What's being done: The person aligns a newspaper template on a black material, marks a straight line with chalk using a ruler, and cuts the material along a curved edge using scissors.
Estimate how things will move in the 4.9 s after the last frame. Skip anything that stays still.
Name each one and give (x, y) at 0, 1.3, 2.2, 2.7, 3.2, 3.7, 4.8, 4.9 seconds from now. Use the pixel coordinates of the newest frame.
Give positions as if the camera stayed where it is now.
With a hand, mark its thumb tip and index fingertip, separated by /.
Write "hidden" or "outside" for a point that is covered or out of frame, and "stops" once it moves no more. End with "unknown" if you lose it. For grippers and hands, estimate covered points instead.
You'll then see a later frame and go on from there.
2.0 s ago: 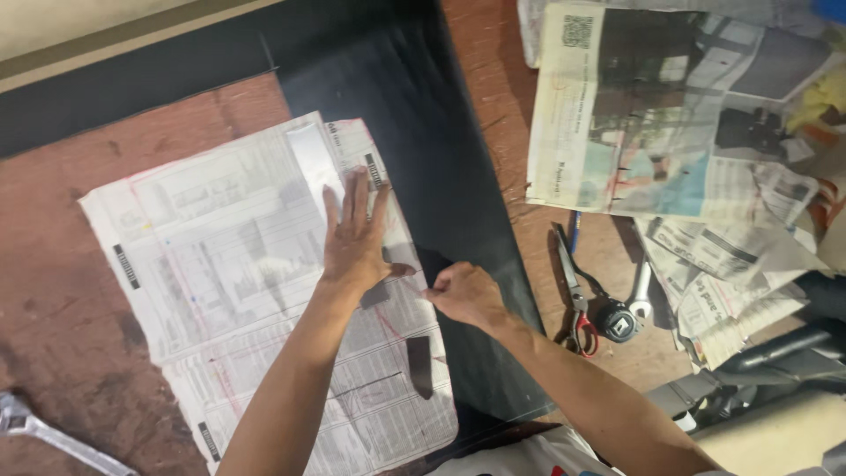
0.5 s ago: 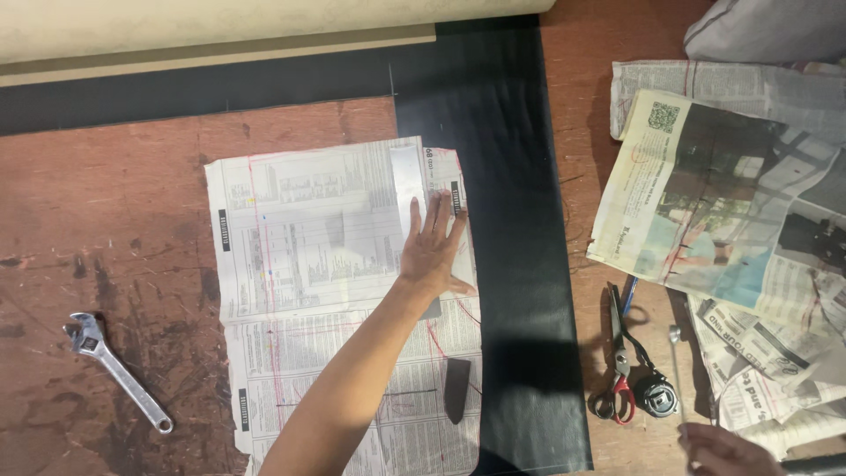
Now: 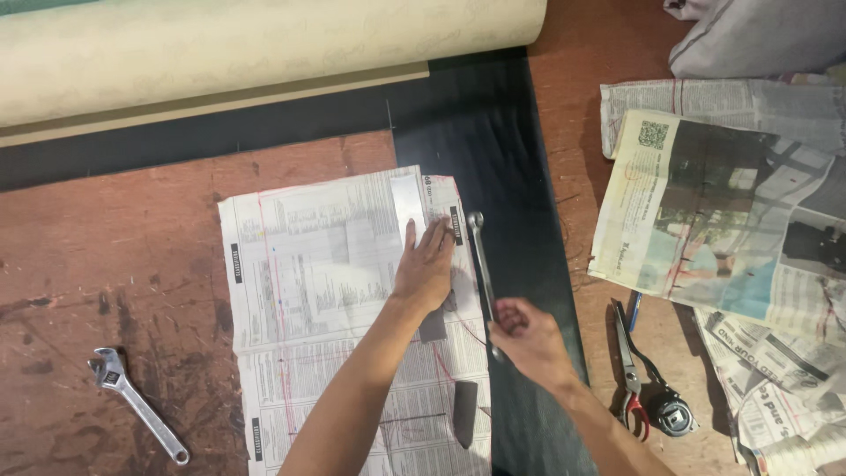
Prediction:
silver combination wrench: (485, 284) (453, 249) (469, 267) stops
left hand: (441, 264)/(449, 230) (441, 269)/(442, 215) (454, 332)/(469, 298) (473, 355)/(477, 322) (447, 347)/(458, 314) (446, 329)/(467, 298) (442, 320)/(463, 289) (442, 320)/(463, 289)
right hand: (491, 329)/(493, 311) (458, 295)/(467, 265) (580, 390)/(581, 369) (552, 383)/(548, 370) (493, 347)/(504, 343) (491, 344)/(497, 344) (489, 341)/(496, 334) (489, 340)/(496, 334)

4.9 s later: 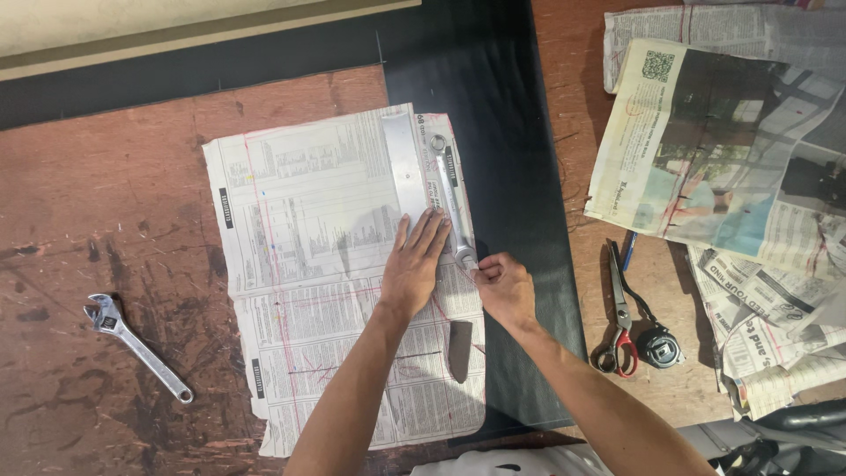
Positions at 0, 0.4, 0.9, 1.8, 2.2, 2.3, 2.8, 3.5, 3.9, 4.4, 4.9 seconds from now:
white chalk stick: hidden hidden hidden hidden hidden hidden hidden hidden (691, 210) (644, 180) (656, 175)
yellowed newspaper sheet with color photo and QR code: (743, 155) (743, 155) (743, 155) (743, 155) (743, 155) (743, 155) (743, 155) (762, 138) (818, 128) (732, 156) (732, 156)
left hand: (427, 253)/(448, 222) (428, 252)/(448, 220) (430, 251)/(444, 217) (400, 404)/(383, 378) (417, 410)/(397, 385) (417, 409)/(396, 385) (413, 403)/(392, 382) (406, 401)/(390, 377) (402, 400)/(388, 374) (403, 408)/(390, 378) (394, 414)/(388, 384)
right hand: (474, 272)/(482, 267) (474, 271)/(482, 265) (478, 282)/(488, 274) (625, 339)/(627, 328) (604, 348)/(605, 339) (604, 349)/(604, 341) (655, 337)/(658, 328) (669, 228)/(667, 222) outside/(826, 202) (639, 201)/(644, 179) (648, 185)/(648, 174)

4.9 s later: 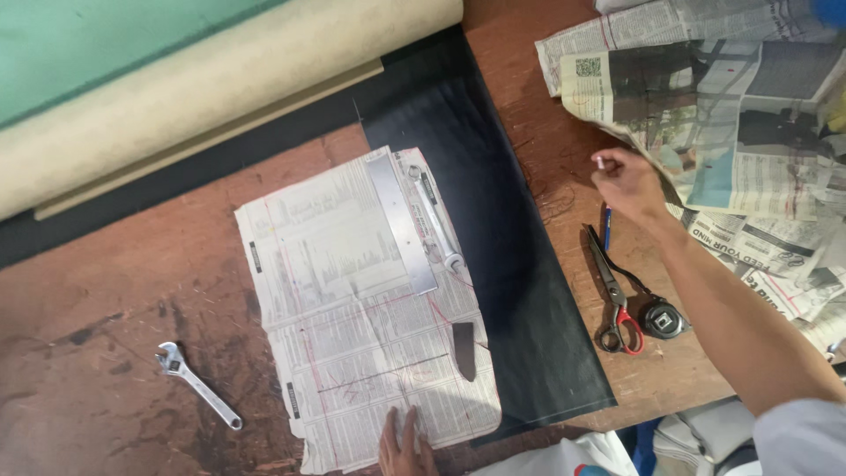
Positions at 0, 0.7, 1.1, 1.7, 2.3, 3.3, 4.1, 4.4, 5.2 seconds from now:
white chalk stick: (600, 163) hidden hidden (396, 117) (367, 138) (381, 126) (371, 140) (369, 144) (369, 148)
black tape measure: (662, 319) (665, 336) (550, 342) (396, 260) (381, 212) stops
left hand: (421, 438)/(411, 407) (531, 408)/(533, 380) (548, 359)/(533, 311) (401, 259)/(384, 253) (385, 212)/(380, 220) (382, 217)/(377, 225) stops
right hand: (601, 173)/(599, 165) (651, 346)/(677, 323) (559, 352)/(552, 322) (388, 141)/(378, 137) (362, 148)/(354, 149) (373, 126)/(366, 122) (370, 137)/(365, 136) (368, 143)/(364, 144) (369, 145)/(365, 144)

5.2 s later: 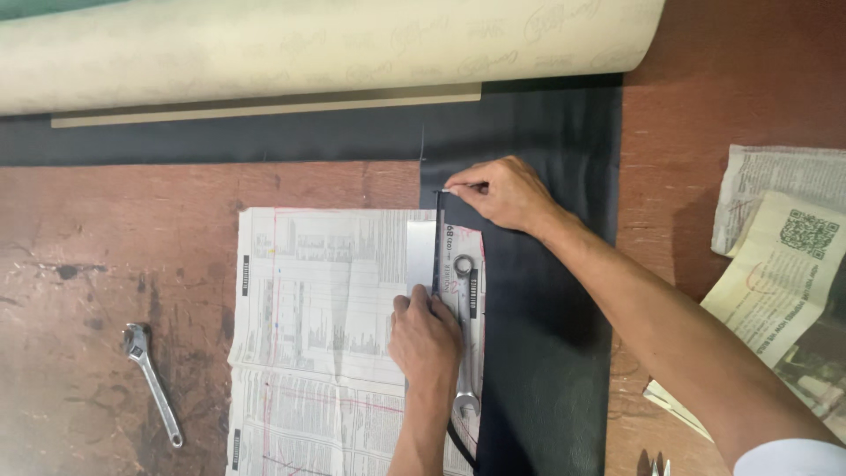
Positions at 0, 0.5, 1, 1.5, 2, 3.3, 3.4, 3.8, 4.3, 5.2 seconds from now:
white chalk stick: (456, 189) (466, 169) (405, 299) (379, 273) (452, 190) (440, 180) (438, 180) (438, 184) (435, 191) (428, 194)
black tape measure: (431, 307) (419, 311) (332, 330) (317, 335) (382, 310) (407, 311) (408, 311) (408, 310) (405, 312) (400, 318)
short steel ruler: (420, 275) (420, 275) (416, 313) (391, 300) (385, 284) stops
left hand: (434, 298)/(427, 298) (424, 297)/(420, 309) (341, 312)/(339, 325) (330, 315)/(330, 326) (392, 288)/(384, 292) (404, 296)/(398, 308) (404, 296)/(400, 308) (404, 295)/(400, 307) (402, 298)/(398, 307) (401, 301)/(394, 305)
right hand: (456, 189)/(452, 182) (463, 173)/(451, 167) (433, 310)/(410, 307) (403, 307)/(381, 288) (445, 229)/(437, 207) (448, 184)/(436, 174) (445, 183)/(434, 176) (445, 185)/(433, 180) (443, 190)/(433, 186) (437, 195)/(431, 191)

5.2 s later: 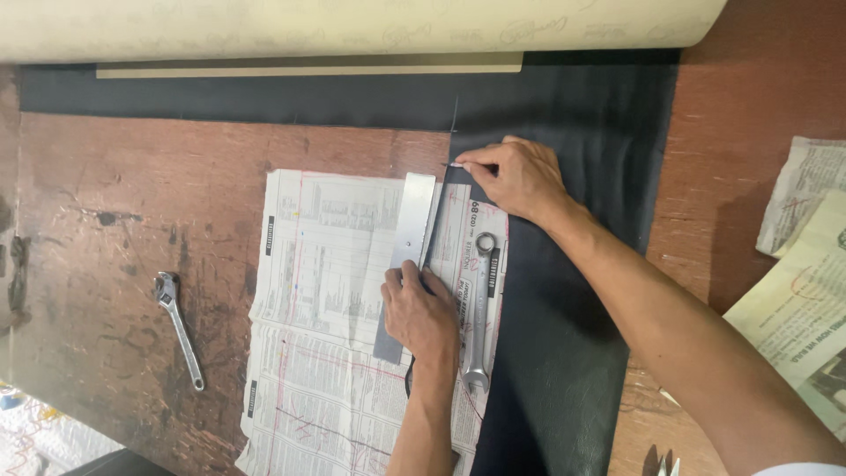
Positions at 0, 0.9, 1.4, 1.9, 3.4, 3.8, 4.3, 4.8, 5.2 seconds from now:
white chalk stick: (460, 164) (473, 54) (462, 60) (524, 65) (503, 42) (565, 110) (572, 137) (577, 132) (592, 141)
black tape measure: (426, 283) (404, 334) (337, 343) (346, 334) stops
short steel ruler: (404, 264) (404, 264) (404, 264) (404, 264) (404, 264) (418, 222) (420, 246) (382, 266) (383, 268)
long tan ruler: (309, 70) (309, 70) (309, 70) (313, 60) (337, 93) (365, 127) (378, 151) (371, 159) (380, 160)
left hand: (425, 272)/(419, 275) (413, 319)/(403, 322) (365, 324)/(336, 311) (379, 238)/(361, 218) (471, 85)/(452, 68) (432, 219)/(392, 193) (434, 231)/(399, 205) (426, 210)/(403, 175) (450, 203)/(441, 164)
right hand: (469, 165)/(463, 161) (492, 86)/(474, 64) (462, 91)/(461, 68) (521, 102)/(509, 70) (477, 125)/(486, 53) (545, 174)/(543, 127) (551, 200)/(552, 152) (562, 199)/(562, 144) (569, 191)/(571, 145)

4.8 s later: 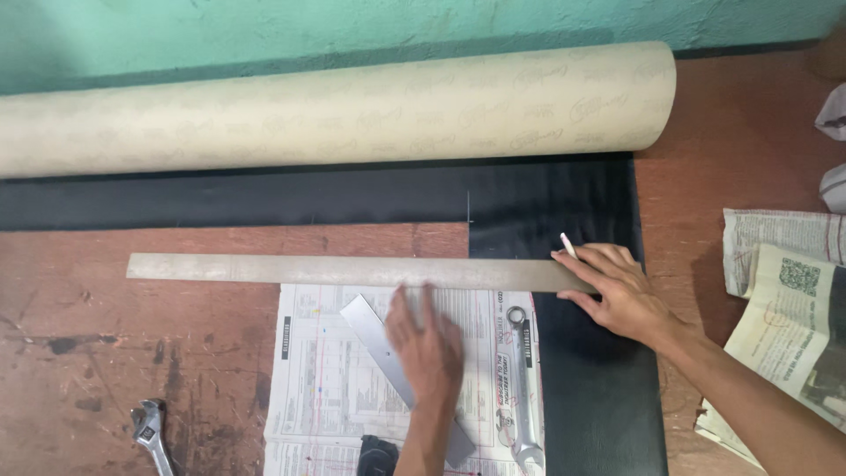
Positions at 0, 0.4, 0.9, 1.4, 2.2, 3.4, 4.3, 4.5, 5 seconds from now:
white chalk stick: (568, 246) (583, 253) (583, 253) (523, 232) (497, 251) hidden (534, 187) (531, 179) (634, 295)
long tan ruler: (381, 271) (390, 272) (390, 271) (393, 271) (380, 271) (390, 261) (369, 200) (355, 195) (370, 186)
left hand: (445, 317)/(425, 286) (469, 309)/(460, 274) (472, 315)/(471, 276) (471, 314)/(474, 275) (470, 312)/(469, 275) (466, 305)/(440, 278) (464, 319)/(446, 295) (460, 314)/(442, 290) (465, 319)/(460, 286)
right hand: (564, 299)/(558, 255) (570, 292)/(568, 257) (570, 292)/(566, 260) (540, 247)/(527, 224) (514, 251)/(495, 245) (488, 247)/(490, 219) (523, 212)/(525, 188) (522, 227)/(522, 184) (609, 325)/(617, 299)

